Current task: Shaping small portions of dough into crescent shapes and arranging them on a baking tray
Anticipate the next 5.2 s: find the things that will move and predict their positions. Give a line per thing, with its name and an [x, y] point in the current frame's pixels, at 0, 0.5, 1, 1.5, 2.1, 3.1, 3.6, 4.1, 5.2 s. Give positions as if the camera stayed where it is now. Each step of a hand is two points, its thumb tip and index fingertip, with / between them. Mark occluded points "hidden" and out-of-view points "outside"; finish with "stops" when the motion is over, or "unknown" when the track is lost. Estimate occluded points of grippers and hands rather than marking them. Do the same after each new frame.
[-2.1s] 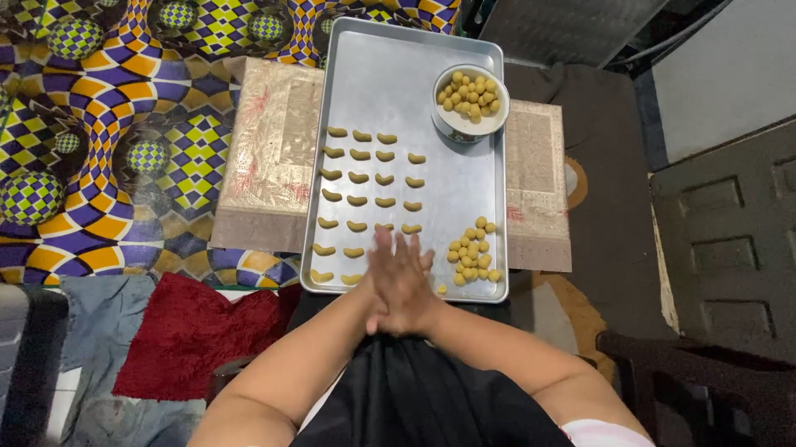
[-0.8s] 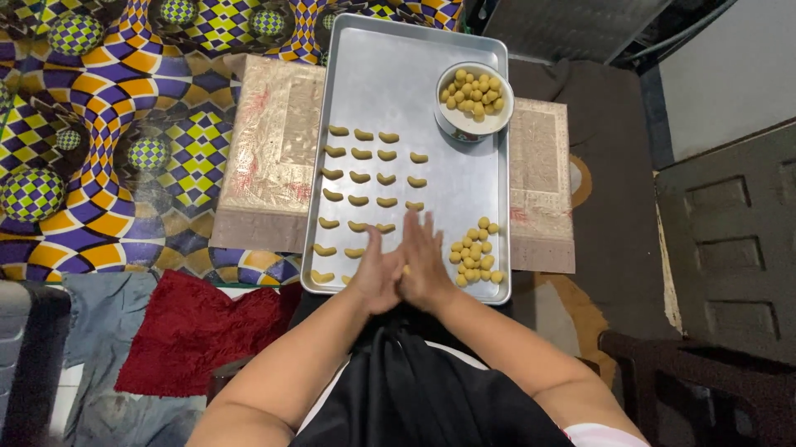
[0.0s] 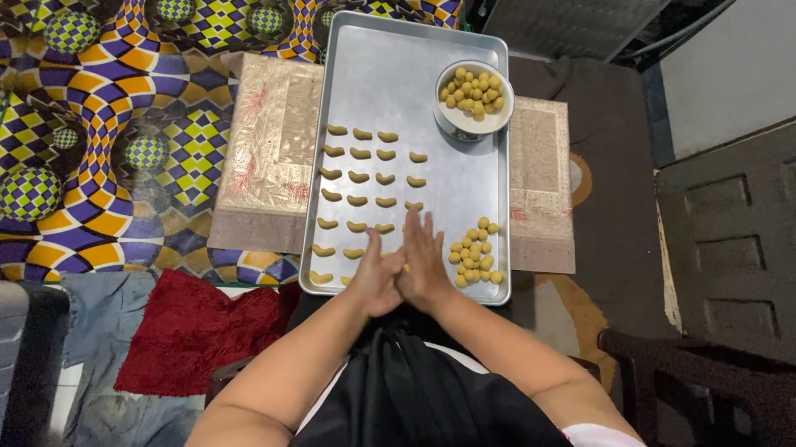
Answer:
left hand: [362, 227]/[424, 237] [371, 227]/[426, 249] [373, 224]/[412, 225] [364, 232]/[425, 248] [352, 227]/[396, 233] [370, 233]/[426, 245] [374, 240]/[408, 234] [355, 229]/[384, 233] [354, 225]/[395, 214]
right hand: [394, 262]/[411, 214] [393, 260]/[401, 211] [381, 297]/[381, 229] [385, 258]/[398, 210] [364, 328]/[376, 243] [393, 255]/[419, 208] [375, 289]/[399, 225] [367, 324]/[378, 248] [372, 323]/[389, 233]

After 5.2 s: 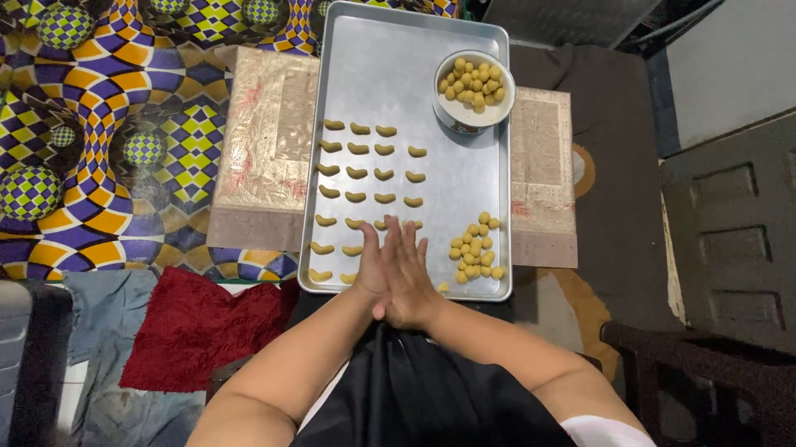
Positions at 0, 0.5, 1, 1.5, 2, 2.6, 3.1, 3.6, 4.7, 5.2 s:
yellow dough piece: hidden [398, 265] [399, 265] [396, 258] [395, 253] [394, 246] [421, 140] [417, 139] [420, 132] [420, 132]
left hand: [354, 221]/[396, 210] [356, 227]/[406, 221] [345, 217]/[424, 215] [363, 221]/[397, 228] [401, 234]/[407, 243] [380, 200]/[396, 221] [384, 208]/[404, 221] [388, 216]/[407, 226] [316, 248]/[316, 233] [318, 237]/[321, 238]
right hand: [371, 321]/[389, 229] [379, 262]/[416, 206] [386, 248]/[420, 199] [395, 268]/[397, 257] [397, 272]/[394, 272] [401, 248]/[397, 237] [422, 143]/[424, 136] [418, 138]/[419, 131] [351, 249]/[350, 237] [326, 248]/[334, 244]

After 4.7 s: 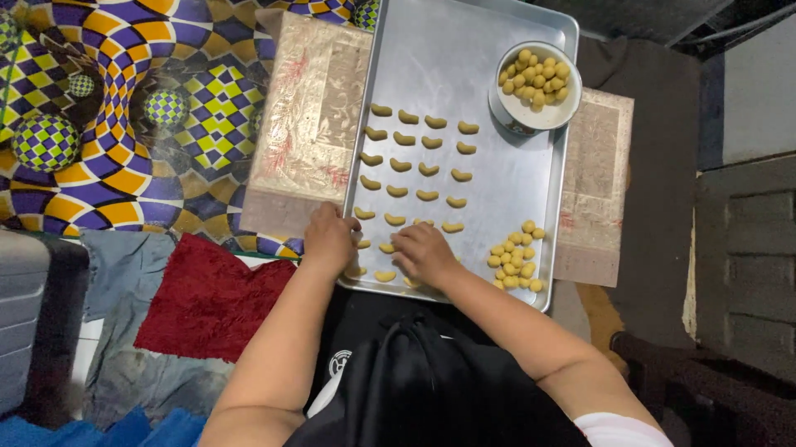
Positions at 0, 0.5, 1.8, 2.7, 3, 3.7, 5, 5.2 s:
left hand: [352, 246]/[354, 230] [355, 234]/[358, 234] [360, 241]/[368, 223] [394, 271]/[397, 254] [395, 273]/[399, 253] [439, 281]/[438, 241] [431, 224]/[492, 234] [437, 234]/[494, 244]
right hand: [392, 254]/[391, 241] [364, 248]/[372, 244] [457, 246]/[457, 240] [457, 241]/[462, 221] [461, 242]/[467, 222] [490, 271]/[495, 252] [449, 264]/[487, 215] [420, 352]/[451, 258]

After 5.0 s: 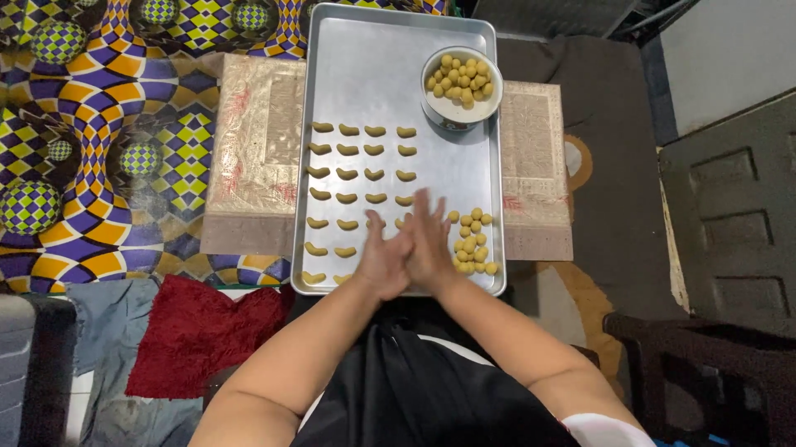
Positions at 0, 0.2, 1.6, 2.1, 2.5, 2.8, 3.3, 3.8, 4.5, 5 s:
left hand: [363, 203]/[427, 209] [370, 211]/[430, 218] [374, 218]/[432, 233] [380, 219]/[395, 213] [368, 215]/[416, 220] [369, 219]/[420, 231] [360, 216]/[406, 213] [372, 278]/[413, 198] [354, 212]/[408, 207] [348, 215]/[423, 213]
right hand: [394, 243]/[420, 192] [367, 319]/[382, 229] [390, 248]/[425, 190] [359, 315]/[391, 217] [365, 294]/[399, 210] [387, 263]/[422, 192] [373, 279]/[412, 203] [376, 267]/[412, 206] [384, 307]/[403, 219] [391, 254]/[424, 194]

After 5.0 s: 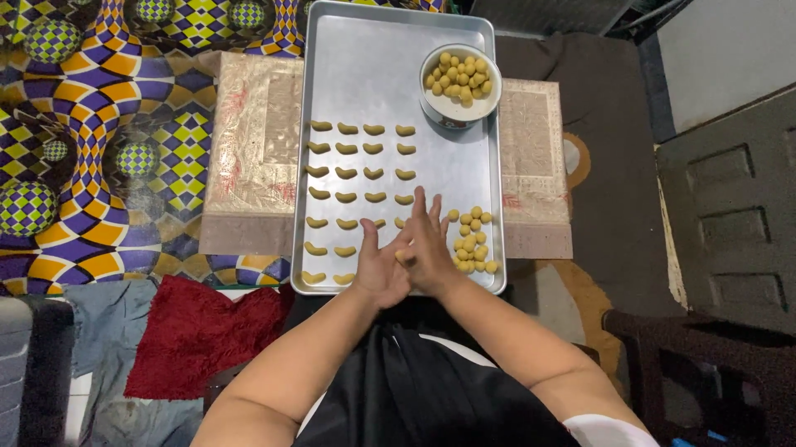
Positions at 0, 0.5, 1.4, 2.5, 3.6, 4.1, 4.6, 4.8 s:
yellow dough piece: [403, 255] [400, 256] [435, 202] stops
left hand: [349, 215]/[424, 213] [362, 216]/[401, 223] [389, 214]/[399, 229] [395, 223]/[402, 234] [361, 220]/[429, 231] [366, 219]/[400, 213] [350, 218]/[409, 224] [372, 224]/[428, 241]
right hand: [392, 253]/[425, 193] [398, 265]/[399, 253] [440, 209]/[441, 205] [445, 224]/[446, 212] [391, 252]/[419, 191] [361, 316]/[389, 226] [373, 312]/[383, 235] [388, 265]/[418, 195]

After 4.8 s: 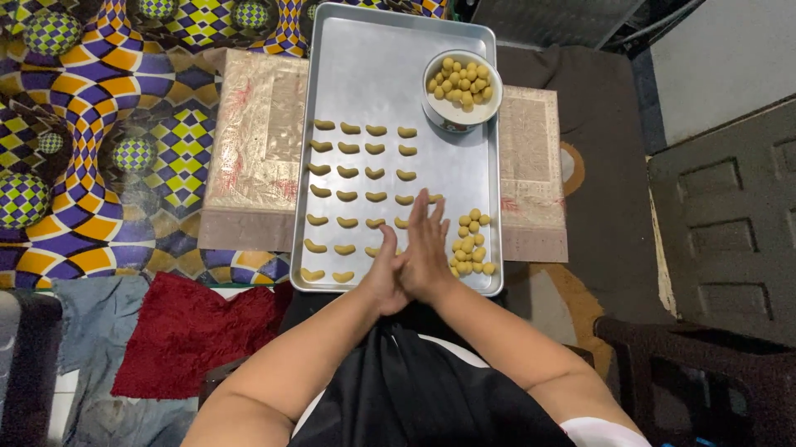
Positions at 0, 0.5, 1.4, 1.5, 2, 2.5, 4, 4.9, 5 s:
left hand: [374, 224]/[428, 242] [374, 312]/[392, 217] [359, 217]/[405, 214] [360, 226]/[408, 222] [363, 225]/[404, 220] [361, 211]/[404, 207] [404, 229]/[410, 238] [394, 225]/[400, 236] [394, 227]/[400, 237]
right hand: [389, 265]/[420, 196] [382, 287]/[407, 212] [376, 318]/[391, 232] [380, 253]/[421, 200] [392, 261]/[431, 196] [383, 306]/[402, 218] [402, 268]/[404, 276] [435, 232]/[434, 227] [433, 230]/[432, 223]

